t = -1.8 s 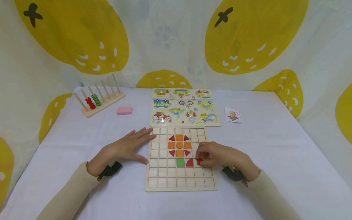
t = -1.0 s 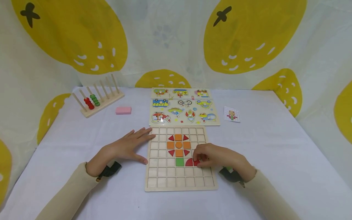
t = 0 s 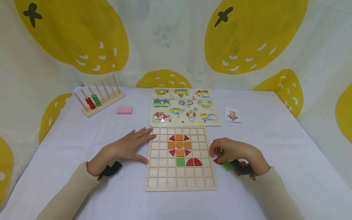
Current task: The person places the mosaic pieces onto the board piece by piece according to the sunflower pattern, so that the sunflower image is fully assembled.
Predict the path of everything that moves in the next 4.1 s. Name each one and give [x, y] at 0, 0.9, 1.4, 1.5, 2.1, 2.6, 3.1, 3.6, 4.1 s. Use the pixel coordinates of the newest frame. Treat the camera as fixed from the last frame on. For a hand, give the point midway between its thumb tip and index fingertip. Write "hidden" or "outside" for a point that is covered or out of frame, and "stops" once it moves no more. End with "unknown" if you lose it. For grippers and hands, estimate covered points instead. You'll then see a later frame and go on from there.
red quarter-circle tile: [218, 161] [217, 147] [218, 144] [217, 143] [215, 144] [204, 148] [186, 154] [174, 160] [172, 163]
right hand: [219, 161] [219, 149] [219, 148] [218, 147] [216, 148] [204, 153] [188, 161] [174, 165] [174, 167]

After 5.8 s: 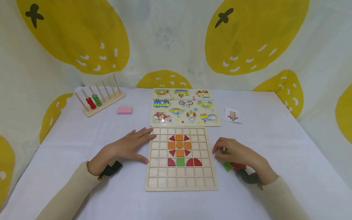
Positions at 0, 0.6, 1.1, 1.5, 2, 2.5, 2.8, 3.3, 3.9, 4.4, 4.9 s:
red quarter-circle tile: [235, 164] [235, 164] [235, 164] [230, 160] [217, 154] [215, 152] [217, 151] [204, 151] [180, 156] [165, 160] [163, 162]
red quarter-circle tile: [243, 166] [242, 166] [242, 166] [236, 162] [224, 154] stops
red quarter-circle tile: [241, 171] [241, 171] [242, 173] [235, 168] [223, 161] stops
green square tile: [225, 153] [225, 153] [225, 153] [225, 153] [216, 146] [214, 142] stops
green square tile: [228, 166] [228, 166] [228, 166] [227, 167] [220, 168] stops
right hand: [219, 156] [237, 166] [241, 167] [236, 162] [224, 156] [219, 156] [218, 155] [206, 156] [182, 162] [167, 165] [166, 167]

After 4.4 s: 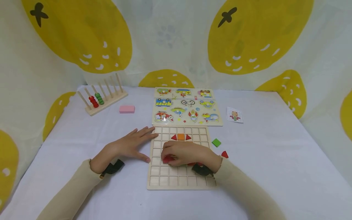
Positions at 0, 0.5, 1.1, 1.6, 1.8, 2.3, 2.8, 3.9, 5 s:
green square tile: [216, 142] [216, 142] [216, 142] [216, 142] [216, 143] [217, 143] [216, 144] [208, 149] [185, 168]
right hand: [169, 164] [167, 166] [174, 165] [196, 158] [204, 155] [217, 148] [219, 147] [210, 152] [189, 173]

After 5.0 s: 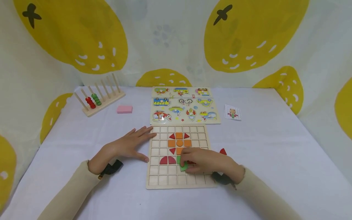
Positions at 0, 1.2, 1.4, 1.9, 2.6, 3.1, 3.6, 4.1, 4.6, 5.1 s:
red quarter-circle tile: [223, 152] [223, 152] [223, 152] [223, 152] [217, 146] [218, 147] [218, 148] [217, 149] [208, 156] [195, 166]
right hand: [188, 172] [193, 169] [200, 164] [218, 156] [220, 150] [220, 151] [219, 151] [220, 151] [211, 159] [198, 168]

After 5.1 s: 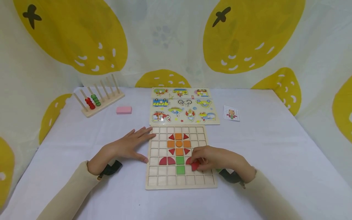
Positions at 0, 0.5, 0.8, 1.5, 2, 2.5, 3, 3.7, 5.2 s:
red quarter-circle tile: hidden hidden hidden hidden [223, 160] [221, 155] [220, 154] [213, 154] [174, 169]
right hand: [197, 169] [193, 172] [193, 172] [213, 166] [224, 163] [222, 159] [222, 159] [215, 158] [176, 175]

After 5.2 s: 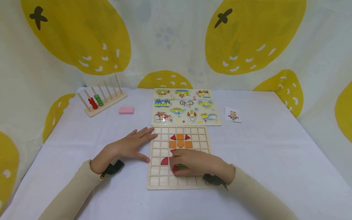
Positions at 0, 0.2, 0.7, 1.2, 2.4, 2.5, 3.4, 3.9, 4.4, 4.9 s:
green square tile: hidden hidden hidden hidden [220, 168] [220, 169] [217, 165] [199, 171] [190, 180] [185, 181]
right hand: [178, 174] [178, 175] [177, 176] [182, 174] [224, 172] [226, 172] [220, 169] [203, 176] [194, 186] [188, 187]

